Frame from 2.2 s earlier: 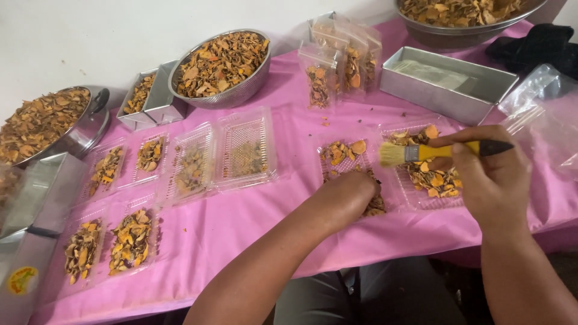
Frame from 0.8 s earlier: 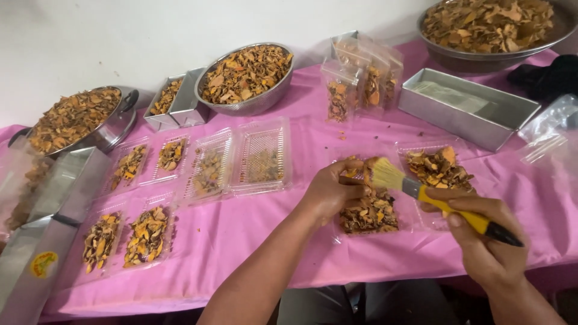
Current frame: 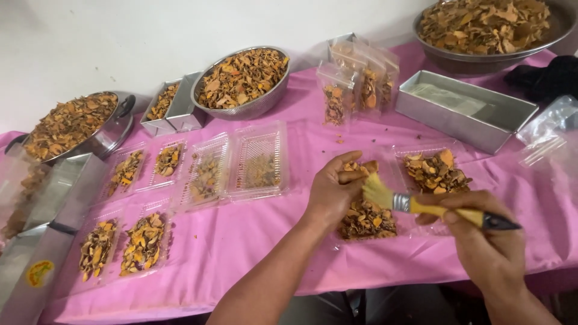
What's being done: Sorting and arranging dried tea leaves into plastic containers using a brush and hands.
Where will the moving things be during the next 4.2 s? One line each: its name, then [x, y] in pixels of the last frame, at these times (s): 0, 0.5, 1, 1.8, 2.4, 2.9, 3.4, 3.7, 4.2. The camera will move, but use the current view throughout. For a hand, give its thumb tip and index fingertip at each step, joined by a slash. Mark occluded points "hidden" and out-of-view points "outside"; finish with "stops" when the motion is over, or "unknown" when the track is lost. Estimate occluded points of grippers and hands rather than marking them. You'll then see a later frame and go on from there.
yellow-handled paintbrush: [432, 209] [445, 216] [397, 204] [420, 194] [428, 218] [494, 213] [495, 210] [502, 207] [472, 221]
dried orange slice: [363, 180] [357, 168] [366, 171] [345, 177] [342, 172] hidden hidden hidden hidden
left hand: [366, 183]/[362, 155] [358, 175]/[350, 147] [367, 176]/[358, 142] [357, 193]/[353, 162] [351, 182]/[347, 158] [354, 158]/[363, 147] [364, 204]/[359, 195] [362, 209]/[361, 204] [369, 216]/[378, 200]
right hand: [450, 217]/[441, 209] [468, 221]/[460, 212] [376, 209]/[377, 197] [412, 218]/[408, 203] [431, 234]/[419, 220] [499, 216]/[488, 205] [511, 219]/[497, 209] [498, 213]/[505, 203] [488, 223]/[480, 214]

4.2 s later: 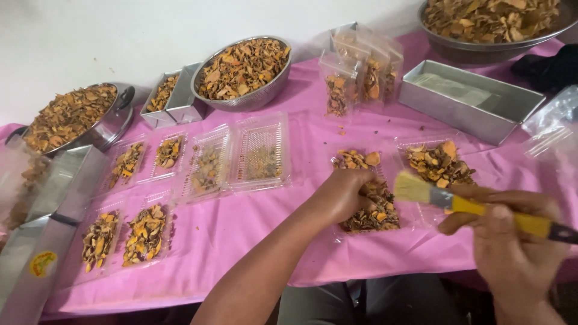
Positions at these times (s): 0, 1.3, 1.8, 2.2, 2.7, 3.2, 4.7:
yellow-handled paintbrush: [477, 209] [445, 187] [454, 193] [437, 212] [453, 204] [449, 181] [495, 195]
dried orange slice: hidden hidden [366, 187] [362, 178] [364, 178] [369, 172] hidden
left hand: [372, 206]/[381, 190] [377, 209]/[377, 174] [364, 189]/[364, 164] [361, 176]/[355, 160] [362, 179]/[359, 158] [365, 175]/[364, 147] [356, 169]/[375, 160]
right hand: [493, 210]/[485, 201] [455, 177]/[448, 185] [467, 180]/[460, 195] [445, 211]/[437, 204] [465, 207]/[456, 194] [474, 170]/[464, 178] [516, 189]/[514, 186]

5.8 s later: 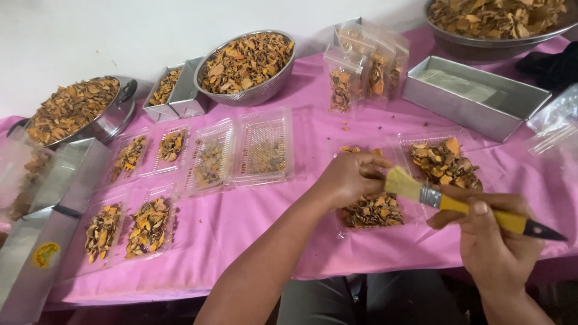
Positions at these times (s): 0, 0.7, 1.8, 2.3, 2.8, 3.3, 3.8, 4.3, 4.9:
yellow-handled paintbrush: [462, 207] [454, 198] [510, 189] [505, 193] [465, 196] [479, 171] [501, 186] [499, 193] [479, 197]
dried orange slice: hidden hidden hidden hidden [377, 174] [375, 161] hidden hidden hidden
left hand: [386, 190]/[393, 168] [376, 183]/[377, 158] [357, 163]/[368, 169] [335, 181]/[347, 189] [376, 182]/[381, 177] [375, 173]/[372, 165] [345, 167]/[350, 166] [365, 205]/[378, 218] [379, 196]/[386, 191]
right hand: [476, 209]/[472, 204] [471, 192]/[465, 196] [531, 188]/[533, 183] [528, 190]/[529, 181] [478, 199]/[476, 195] [489, 169]/[497, 170] [517, 183]/[517, 185] [520, 189]/[517, 182] [487, 197]/[489, 193]

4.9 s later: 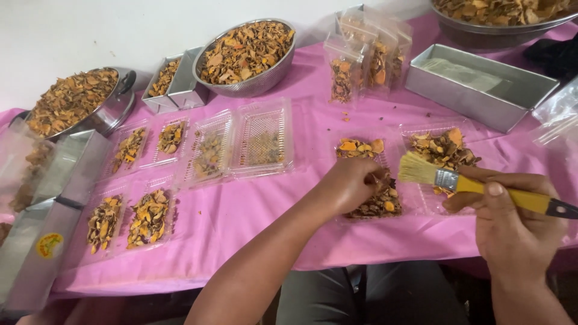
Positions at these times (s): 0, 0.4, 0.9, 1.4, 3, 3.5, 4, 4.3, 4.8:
yellow-handled paintbrush: [480, 188] [458, 191] [441, 190] [487, 191] [434, 181] [434, 181] [434, 181] [429, 181] [426, 173]
left hand: [379, 188]/[387, 183] [373, 180]/[374, 156] [371, 170]/[369, 148] [366, 151]/[373, 152] [369, 182]/[378, 183] [368, 183]/[379, 184] [353, 185]/[381, 180] [327, 198]/[339, 203] [352, 188]/[349, 189]
right hand: [489, 188]/[491, 184] [464, 191]/[463, 185] [455, 187]/[452, 182] [496, 189]/[495, 187] unknown

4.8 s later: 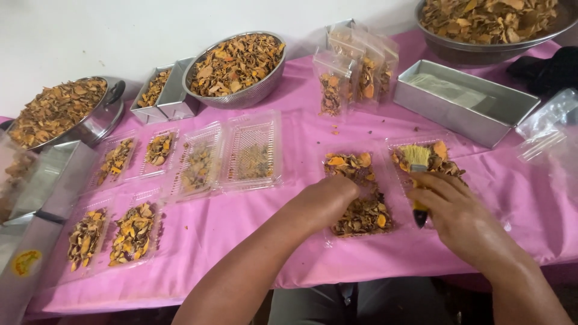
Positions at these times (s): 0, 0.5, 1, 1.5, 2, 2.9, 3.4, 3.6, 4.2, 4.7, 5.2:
yellow-handled paintbrush: [418, 185] [461, 192] [438, 199] [432, 201] [453, 200] [474, 194] [482, 201] [471, 207] [431, 217] [439, 220] [444, 192]
left hand: [344, 201]/[340, 202] [344, 197]/[355, 201] [348, 197]/[359, 201] [358, 199]/[360, 196] [358, 185]/[362, 177] [354, 206]/[370, 212] [357, 215]/[365, 222] [354, 202]/[377, 191] [361, 197]/[358, 165] [363, 195]/[353, 157] [363, 192]/[358, 158]
right hand: [433, 210]/[407, 194] [469, 203]/[472, 184] [441, 208]/[445, 196] [446, 205]/[449, 195] [459, 209]/[471, 197] [488, 197]/[493, 191] [496, 205]/[503, 197] [485, 212]/[490, 204] [444, 221]/[447, 215] [451, 226]/[451, 216] [462, 201]/[466, 192]

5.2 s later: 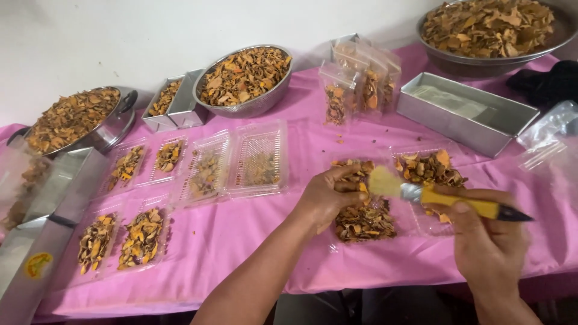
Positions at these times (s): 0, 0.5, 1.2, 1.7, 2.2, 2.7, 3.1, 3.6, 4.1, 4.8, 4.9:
yellow-handled paintbrush: [443, 200] [439, 212] [464, 216] [464, 219] [464, 224] [450, 222] [451, 221] [430, 227] [482, 221] [485, 224] [482, 226]
left hand: [364, 199]/[360, 167] [359, 181]/[353, 152] [342, 183]/[360, 177] [342, 220]/[350, 227] [368, 213]/[378, 187] [370, 205]/[362, 177] [363, 189]/[354, 175] [362, 194]/[355, 182] [344, 173]/[372, 164] [370, 222]/[382, 215] [372, 225]/[378, 223]
right hand: [460, 208]/[463, 199] [453, 213]/[456, 206] [478, 216]/[487, 214] [478, 221]/[486, 214] [477, 225]/[485, 218] [460, 230]/[463, 223] [462, 228]/[466, 223] [442, 234]/[447, 228] [497, 222]/[498, 218] [501, 229]/[496, 219] [497, 229]/[504, 222]

